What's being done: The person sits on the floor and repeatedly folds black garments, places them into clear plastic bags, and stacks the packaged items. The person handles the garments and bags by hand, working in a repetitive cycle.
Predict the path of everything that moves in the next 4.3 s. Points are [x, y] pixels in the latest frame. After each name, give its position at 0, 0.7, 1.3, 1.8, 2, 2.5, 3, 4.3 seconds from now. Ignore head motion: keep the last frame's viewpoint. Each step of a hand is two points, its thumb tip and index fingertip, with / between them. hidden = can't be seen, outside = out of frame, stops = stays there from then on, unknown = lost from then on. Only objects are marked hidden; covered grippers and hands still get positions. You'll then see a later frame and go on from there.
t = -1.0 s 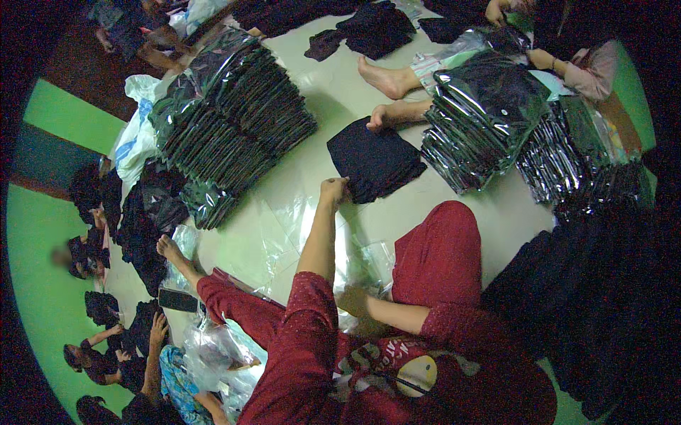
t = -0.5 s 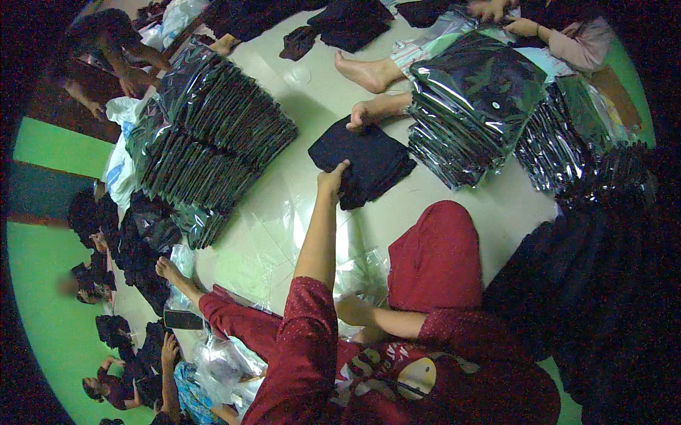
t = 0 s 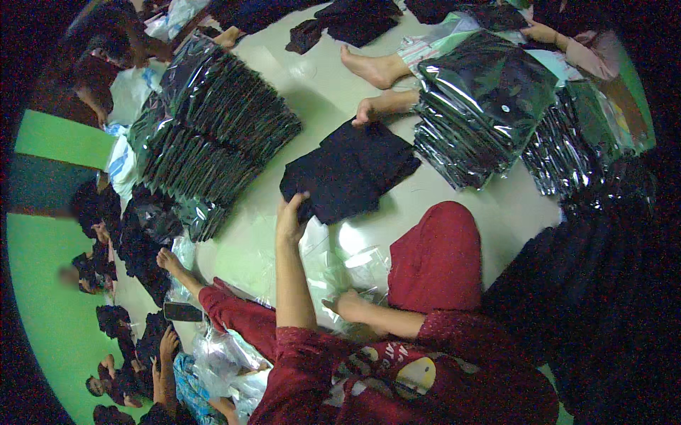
black folded garment: [328, 184] [315, 213] [316, 210] [312, 211] [305, 212] [312, 212] [318, 209] [320, 204]
left hand: [306, 195]/[304, 184] [309, 230]/[299, 233] [288, 210]/[277, 209] [300, 193]/[294, 194] [346, 222]/[335, 223] [325, 220]/[319, 217] [301, 228]/[292, 233] [356, 226]/[323, 214]
right hand: [332, 309]/[328, 302] [342, 305]/[340, 302] [344, 309]/[337, 303] [346, 310]/[339, 305] [349, 315]/[351, 313] [349, 310]/[348, 307] [342, 303]/[338, 299] [353, 300]/[348, 295]

